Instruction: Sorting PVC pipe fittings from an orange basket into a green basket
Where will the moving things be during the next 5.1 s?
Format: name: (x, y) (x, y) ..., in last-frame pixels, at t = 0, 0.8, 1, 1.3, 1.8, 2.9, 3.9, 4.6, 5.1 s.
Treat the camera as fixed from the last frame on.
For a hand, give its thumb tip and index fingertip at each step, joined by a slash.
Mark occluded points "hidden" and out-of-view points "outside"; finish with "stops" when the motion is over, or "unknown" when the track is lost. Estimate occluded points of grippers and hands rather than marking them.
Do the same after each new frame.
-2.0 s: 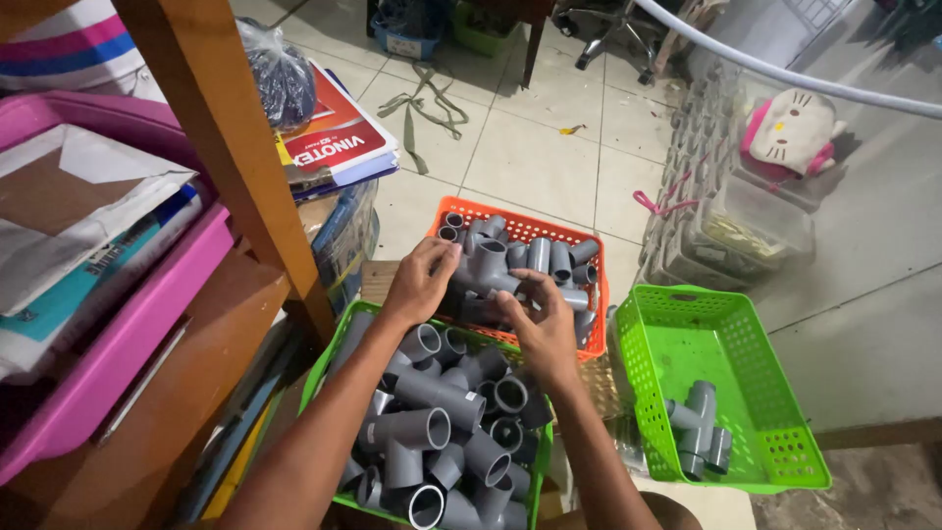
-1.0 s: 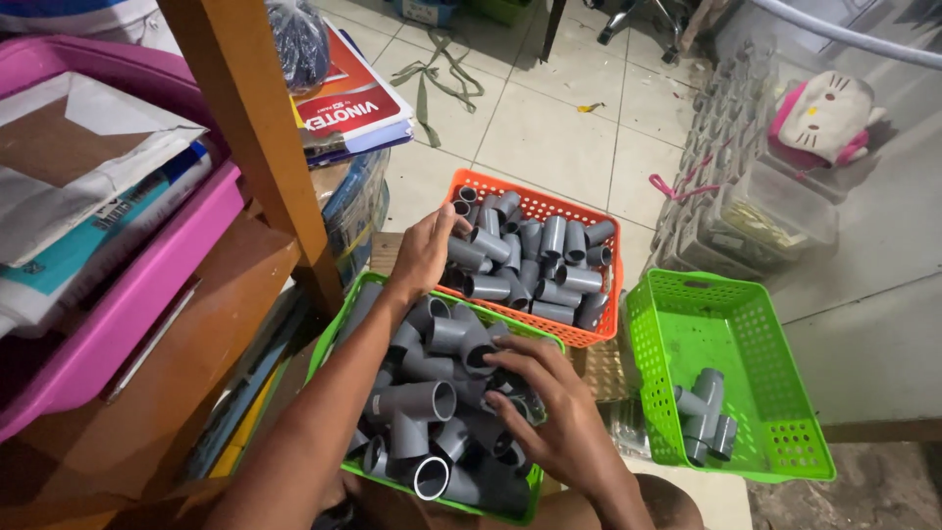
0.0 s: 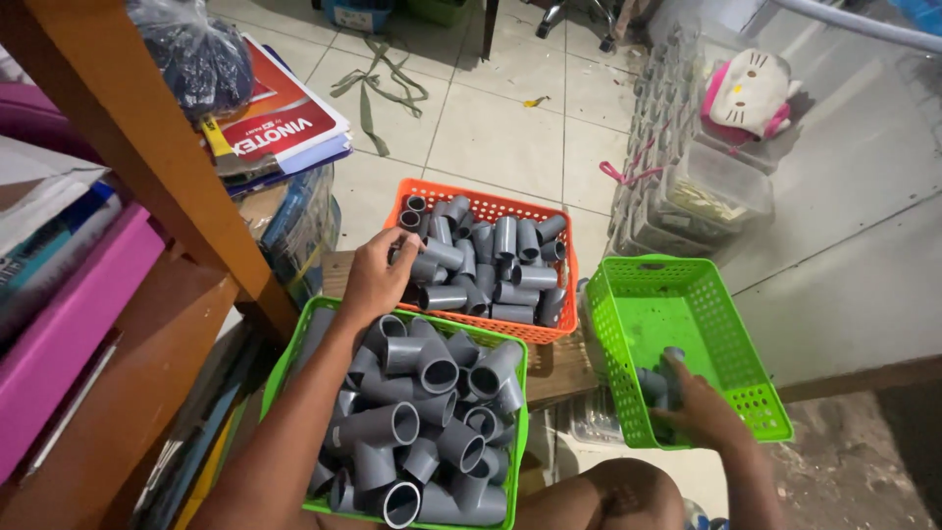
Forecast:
grey PVC tee fitting: (664, 387) (692, 347) (686, 338) (523, 278) (437, 271) (437, 260) (433, 263) (568, 297) (553, 344)
short grey PVC pipe piece: (674, 359) (680, 322) (663, 300) (490, 251) hidden (538, 216) stops
left hand: (414, 238)/(422, 250) (419, 242)/(422, 248) (419, 242)/(422, 245) (405, 232)/(417, 240) (415, 233)/(421, 245) (394, 219)/(408, 250) (385, 216)/(402, 246) (410, 213)/(416, 237) (366, 288)/(368, 256)
right hand: (652, 417)/(666, 352) (693, 366)/(700, 322) (694, 350)/(690, 314) (535, 301)/(536, 285) (456, 277)/(451, 275) (461, 256)/(482, 205) (439, 300)/(462, 250) (570, 313)/(566, 312) (551, 366)/(551, 354)

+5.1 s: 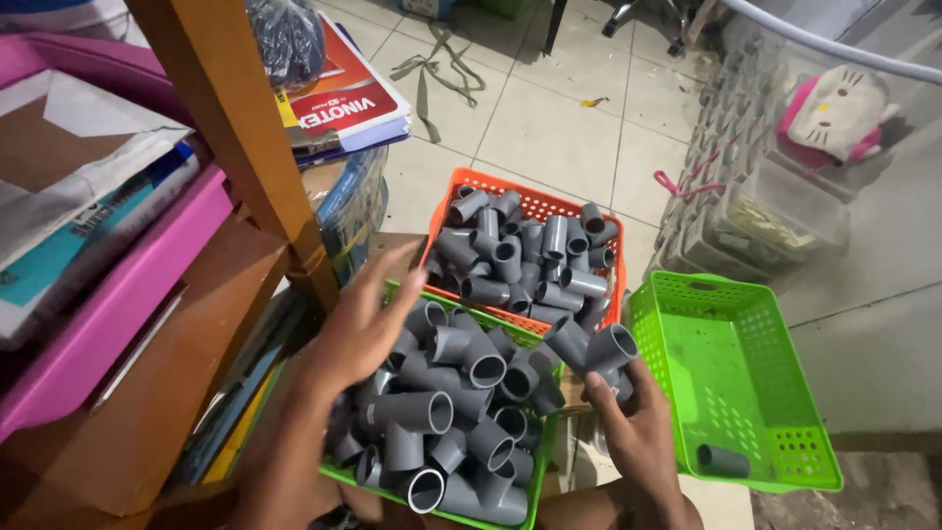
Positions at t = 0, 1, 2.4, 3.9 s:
grey PVC tee fitting: (595, 353) (533, 381) stops
left hand: (417, 274)/(420, 242) (347, 355)/(375, 334) (343, 348)/(369, 332) (346, 346)/(359, 338)
right hand: (591, 377)/(591, 363) (705, 420)/(719, 392) (731, 314)/(725, 272) (489, 397)/(493, 347)

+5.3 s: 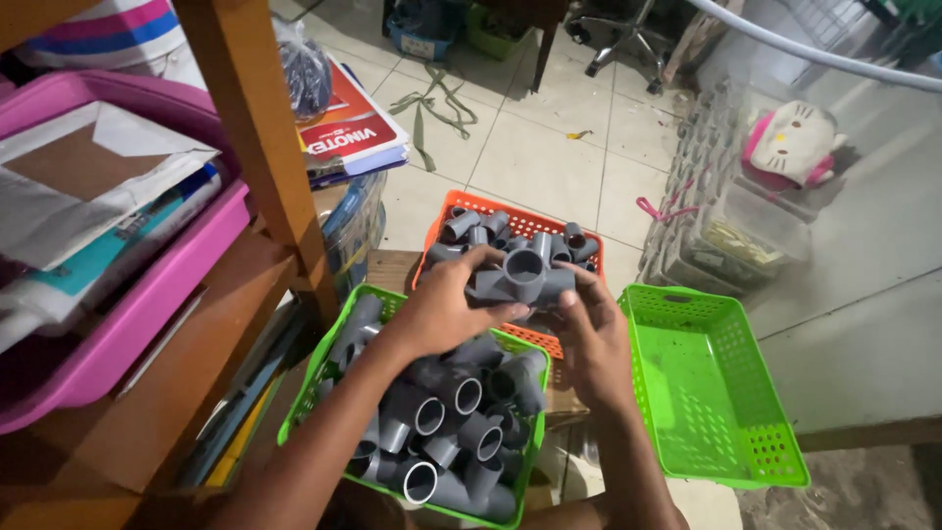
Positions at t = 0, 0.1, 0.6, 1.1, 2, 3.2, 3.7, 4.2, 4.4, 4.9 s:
grey PVC tee fitting: (523, 280) (537, 257) (494, 222) (503, 249) (513, 249) (504, 255) (505, 250) (509, 255) (510, 259) (507, 251)
short grey PVC pipe piece: hidden hidden (546, 249) (576, 243) (558, 235) hidden hidden hidden hidden hidden
short grey PVC pipe piece: hidden hidden hidden hidden hidden (529, 318) (567, 274) (575, 268) (563, 272) (549, 257)
left hand: (518, 317)/(508, 264) (534, 285)/(518, 254) (504, 231)/(486, 221) (522, 260)/(502, 235) (528, 270)/(517, 235) (510, 238)/(488, 215) (513, 238)/(489, 216) (519, 245)/(496, 221) (519, 246)/(497, 220) (511, 240)/(490, 218)
right hand: (562, 296)/(557, 266) (605, 270)/(572, 251) (531, 257)/(548, 229) (586, 254)/(591, 242) (536, 262)/(580, 211) (537, 316)/(531, 299) (579, 283)/(586, 271) (595, 272)/(598, 254) (579, 276)/(581, 255) (508, 281)/(592, 240)

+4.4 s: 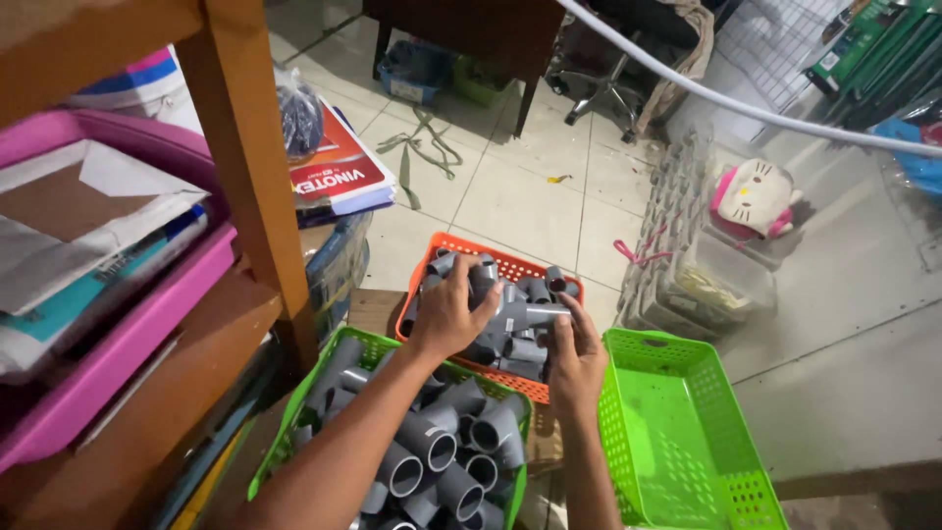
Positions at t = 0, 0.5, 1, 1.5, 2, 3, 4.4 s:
grey PVC tee fitting: (495, 302) (492, 295) (500, 297) (497, 283) (491, 275) stops
short grey PVC pipe piece: (546, 315) (533, 300) (525, 270) (507, 326) (506, 312) (505, 317) (511, 309)
left hand: (504, 290)/(482, 264) (496, 284)/(476, 263) (502, 289)/(483, 241) (512, 297)/(496, 247) (501, 290)/(481, 242) (505, 292)/(487, 246) (493, 278)/(467, 236)
right hand: (562, 319)/(564, 298) (493, 324)/(573, 283) (504, 315)/(545, 268) (519, 306)/(519, 263) (509, 348)/(522, 315) (554, 319)/(544, 309) (529, 324)/(519, 318)

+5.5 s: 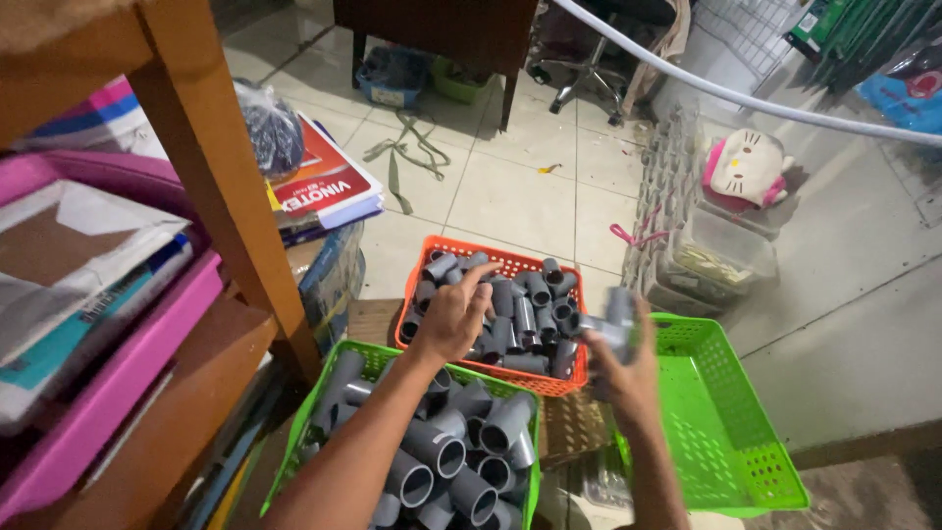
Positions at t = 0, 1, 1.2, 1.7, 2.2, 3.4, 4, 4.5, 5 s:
grey PVC tee fitting: (614, 333) (646, 391) stops
grey PVC tee fitting: (509, 427) (509, 427) (500, 430) (546, 329) (497, 275) (505, 293) (502, 298) (505, 304) (496, 294)
short grey PVC pipe piece: hidden hidden hidden hidden hidden (558, 298) (541, 306) (532, 314) (532, 290)
left hand: (489, 291)/(503, 268) (495, 295)/(497, 299) (496, 295)/(495, 297) (496, 291)/(494, 296) (497, 288)/(483, 266) (510, 314)/(502, 276) (503, 317)/(508, 279) (512, 323)/(511, 284) (500, 300)/(487, 276)
right hand: (585, 331)/(636, 293) (502, 450)/(479, 410) (511, 452)/(486, 404) (580, 320)/(568, 316) (514, 311)/(510, 296) (567, 314)/(576, 299) (563, 313)/(559, 295) (540, 319)/(545, 289) (506, 329)/(534, 289)

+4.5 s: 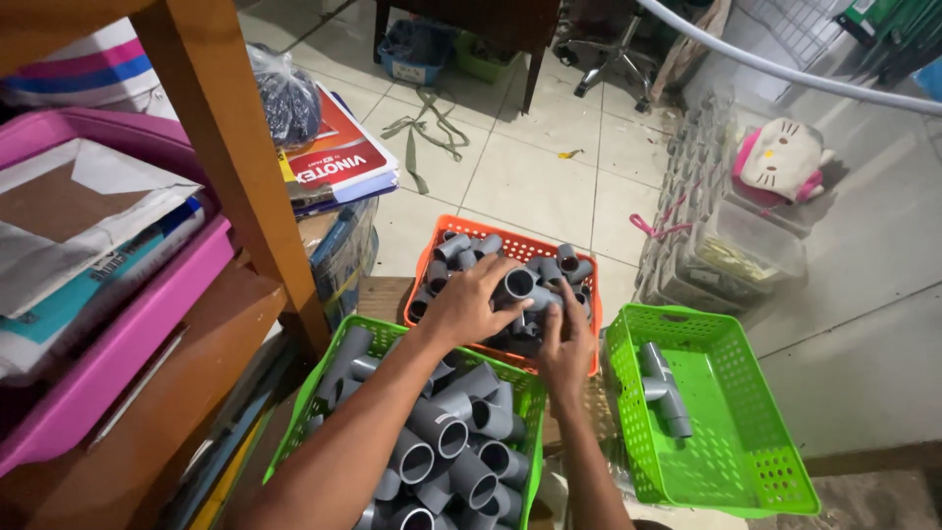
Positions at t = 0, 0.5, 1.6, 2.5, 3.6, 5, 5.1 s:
grey PVC tee fitting: (520, 289) (511, 279) stops
short grey PVC pipe piece: (548, 300) (550, 275) (535, 274) hidden hidden hidden hidden
short grey PVC pipe piece: hidden hidden hidden hidden (540, 305) (541, 267) (542, 270)
left hand: (526, 308)/(527, 268) (515, 285)/(503, 259) (532, 302)/(525, 243) (516, 278)/(496, 235) (518, 290)/(510, 244) (507, 264)/(489, 240) (511, 275)/(495, 248)
right hand: (555, 306)/(563, 276) (519, 315)/(551, 276) (518, 316)/(533, 293) (518, 320)/(535, 292) (552, 311)/(547, 291) (481, 339)/(570, 265) (483, 337)/(572, 262)

